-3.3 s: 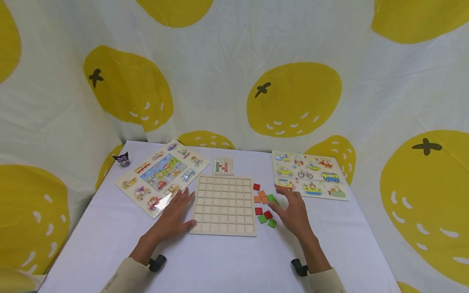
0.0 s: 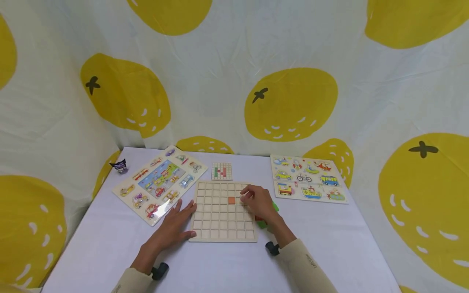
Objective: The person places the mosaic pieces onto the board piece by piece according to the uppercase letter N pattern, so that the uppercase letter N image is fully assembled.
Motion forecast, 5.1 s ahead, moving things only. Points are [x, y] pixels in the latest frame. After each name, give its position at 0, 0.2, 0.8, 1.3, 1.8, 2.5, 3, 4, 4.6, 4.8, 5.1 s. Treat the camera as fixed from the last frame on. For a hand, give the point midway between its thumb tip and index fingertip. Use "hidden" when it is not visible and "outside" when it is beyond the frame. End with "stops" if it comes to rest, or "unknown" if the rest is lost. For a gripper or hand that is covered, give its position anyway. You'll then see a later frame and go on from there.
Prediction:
orange square tile: hidden hidden [256, 205] [256, 202] [241, 202] [231, 208] stops
right hand: [245, 197] [256, 198] [260, 205] [260, 202] [246, 203] [237, 207] [238, 208] [270, 206] stops

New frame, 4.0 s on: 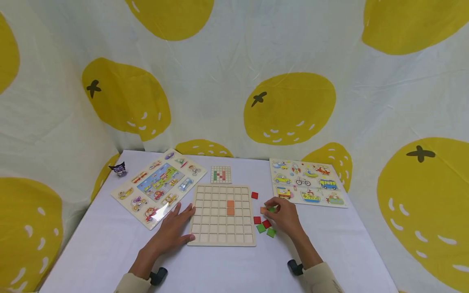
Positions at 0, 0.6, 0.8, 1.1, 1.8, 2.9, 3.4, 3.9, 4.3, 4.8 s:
orange square tile: [263, 210] [263, 210] [263, 210] [263, 209] [261, 210] [232, 219] stops
right hand: [269, 210] [266, 211] [266, 211] [266, 210] [265, 210] [238, 219] [236, 220] [247, 215] [260, 217] [261, 222]

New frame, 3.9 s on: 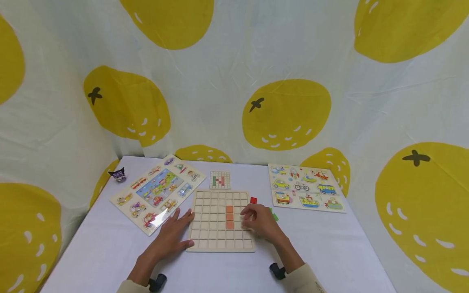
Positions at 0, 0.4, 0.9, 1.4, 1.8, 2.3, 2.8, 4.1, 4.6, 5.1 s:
red square tile: hidden [256, 225] [256, 225] [254, 224] [240, 230] [230, 233] stops
right hand: [246, 220] [259, 222] [260, 227] [258, 225] [247, 229] [235, 233] [235, 236] [261, 202] stops

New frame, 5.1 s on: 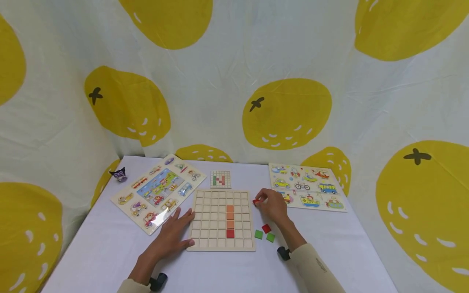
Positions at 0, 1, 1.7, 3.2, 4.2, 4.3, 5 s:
red square tile: [256, 201] [231, 220] [222, 222] stops
red square tile: [266, 229] [266, 229] [266, 229] hidden [260, 220] [257, 218] [230, 223]
right hand: [261, 202] [237, 220] [227, 223] [261, 223] [265, 221] [263, 219] [235, 222]

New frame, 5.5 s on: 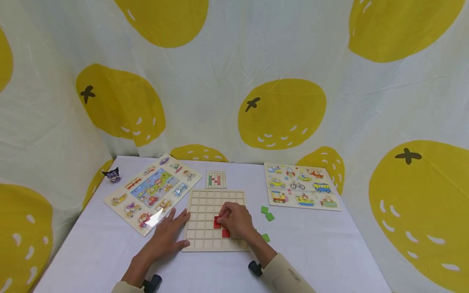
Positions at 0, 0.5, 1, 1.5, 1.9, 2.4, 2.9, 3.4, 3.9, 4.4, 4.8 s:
red square tile: [218, 220] [210, 218] stops
green square tile: [265, 210] [265, 210] [265, 210] [265, 210] [265, 210] [264, 210] [264, 209] [261, 210] [253, 210] [230, 212] [213, 213]
right hand: [223, 219] [216, 218] [217, 216] [215, 216] [218, 215] [249, 207] [268, 209] [265, 212] [257, 209] [235, 211] [219, 212]

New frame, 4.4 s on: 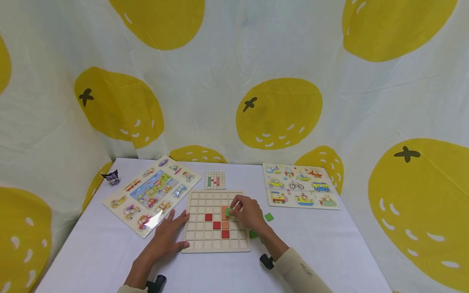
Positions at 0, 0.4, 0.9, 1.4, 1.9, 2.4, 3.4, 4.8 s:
green square tile: [229, 212] [212, 214] [204, 214] [201, 210] stops
green square tile: [269, 217] [269, 217] [269, 217] [269, 217] [269, 217] [269, 217] [269, 215] [253, 215]
right hand: [234, 211] [218, 213] [210, 213] [206, 210] [207, 209] [218, 206] [275, 218] [258, 215]

